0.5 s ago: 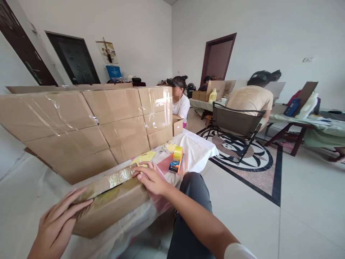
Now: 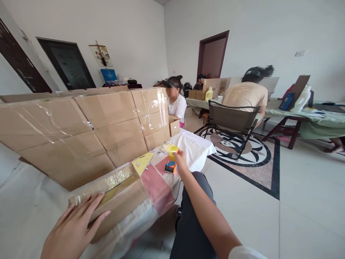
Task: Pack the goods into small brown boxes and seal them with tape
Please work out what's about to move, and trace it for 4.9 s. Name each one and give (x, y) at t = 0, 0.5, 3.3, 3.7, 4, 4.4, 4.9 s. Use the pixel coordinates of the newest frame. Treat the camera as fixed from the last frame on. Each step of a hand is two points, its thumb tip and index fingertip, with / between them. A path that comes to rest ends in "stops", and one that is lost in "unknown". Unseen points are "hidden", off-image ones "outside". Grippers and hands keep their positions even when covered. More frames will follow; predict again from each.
tape dispenser with yellow roll: (172, 160) (161, 172) (179, 158) (172, 162) (167, 162) stops
strip of clear tape: hidden hidden hidden hidden (126, 214) (125, 203) (87, 183)
right hand: (174, 152)/(174, 149) (159, 162)/(159, 166) (184, 145)/(180, 150) (174, 151)/(177, 152) (131, 201)/(130, 195) (128, 187)/(128, 191) (101, 173)/(103, 175)

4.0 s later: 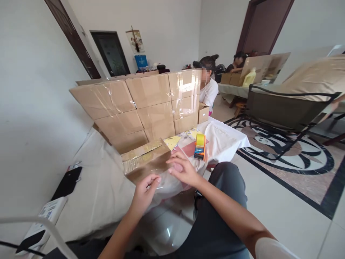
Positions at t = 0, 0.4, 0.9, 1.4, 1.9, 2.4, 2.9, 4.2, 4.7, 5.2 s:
strip of clear tape: (163, 178) (163, 170) (136, 149) hidden hidden hidden hidden hidden hidden hidden
left hand: (160, 178)/(161, 181) (158, 177)/(157, 180) (135, 167)/(131, 154) (148, 170)/(150, 159) (150, 171)/(150, 159) (151, 170)/(151, 160) (151, 170)/(151, 159) (146, 173)/(149, 165) (147, 172)/(147, 167) (147, 175)/(146, 169)
right hand: (168, 169)/(167, 165) (168, 158)/(168, 160) (144, 144)/(145, 146) (155, 136)/(159, 132) (194, 138)/(199, 133) (196, 126)/(197, 124) (188, 133)/(187, 134) (174, 151)/(174, 152) (174, 154)/(173, 155) (175, 158)/(173, 157)

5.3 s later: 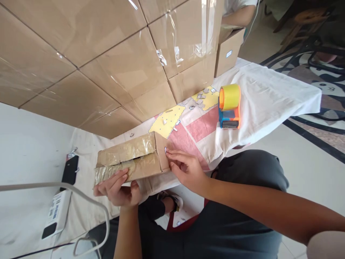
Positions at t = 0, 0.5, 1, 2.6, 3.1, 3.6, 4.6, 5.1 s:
small brown cardboard box: (133, 159) (135, 160) (136, 159) (144, 137) (262, 64) (243, 62) (231, 61) (231, 61)
purple and white packet: hidden hidden hidden hidden hidden hidden (29, 134) (40, 111)
small white sticker label: (166, 150) (168, 152) (168, 152) hidden hidden (266, 73) (225, 73) (201, 73)
left hand: (132, 180)/(127, 178) (134, 181)/(126, 178) (136, 179)/(128, 175) (149, 179)/(123, 175) (165, 173)/(159, 163) (165, 174)/(163, 166) (70, 183)/(83, 177) (60, 141)/(56, 144)
right hand: (170, 164)/(164, 157) (173, 166)/(175, 137) (176, 183)/(170, 151) (183, 168)/(189, 113) (261, 100)/(331, 65) (253, 83)/(252, 77) (120, 154)/(131, 152) (72, 133)/(71, 122)

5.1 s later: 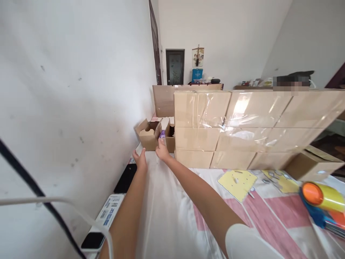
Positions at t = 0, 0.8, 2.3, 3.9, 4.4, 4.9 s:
small brown cardboard box: (148, 135) (148, 136) (203, 202) (202, 199) (202, 197) (205, 200)
purple and white packet: (164, 129) (161, 128) outside hidden (192, 222) outside
left hand: (143, 148)/(135, 148) (140, 141)/(142, 142) (170, 200)/(176, 195) (175, 200)/(176, 193) stops
right hand: (157, 148)/(158, 140) (161, 140)/(160, 139) outside/(268, 240) unknown

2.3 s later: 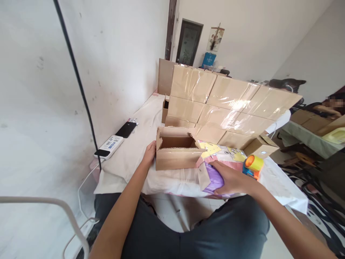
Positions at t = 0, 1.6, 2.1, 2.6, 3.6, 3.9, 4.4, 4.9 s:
tape dispenser with yellow roll: (253, 167) (253, 167) (253, 167) (253, 167) (253, 167) (253, 167) (248, 166) (227, 160)
small brown cardboard box: (177, 149) (177, 149) (178, 149) (179, 150) (177, 156) (183, 153) (185, 147) (179, 142)
purple and white packet: (210, 176) hidden (166, 149) (167, 147) hidden hidden hidden hidden
left hand: (156, 140)/(160, 142) (158, 141)/(160, 141) (158, 141)/(161, 141) (158, 141)/(160, 141) (158, 148)/(161, 135) (178, 159)/(179, 146) (181, 149)/(180, 134) (187, 174)/(189, 162)

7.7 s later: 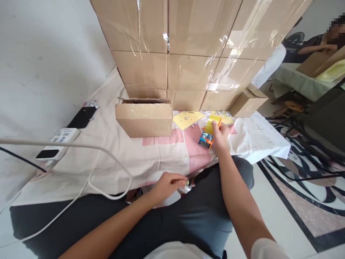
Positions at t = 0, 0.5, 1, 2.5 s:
tape dispenser with yellow roll: (210, 132) (202, 132) stops
strip of clear tape: (189, 181) (172, 155) (157, 126) (152, 117)
left hand: (187, 182)/(190, 183) (161, 158)/(164, 151) (142, 134)/(138, 123) (146, 129)/(148, 122)
right hand: (216, 121)/(212, 128) (183, 138)/(183, 132) (171, 124)/(173, 127) (159, 137)/(167, 110)

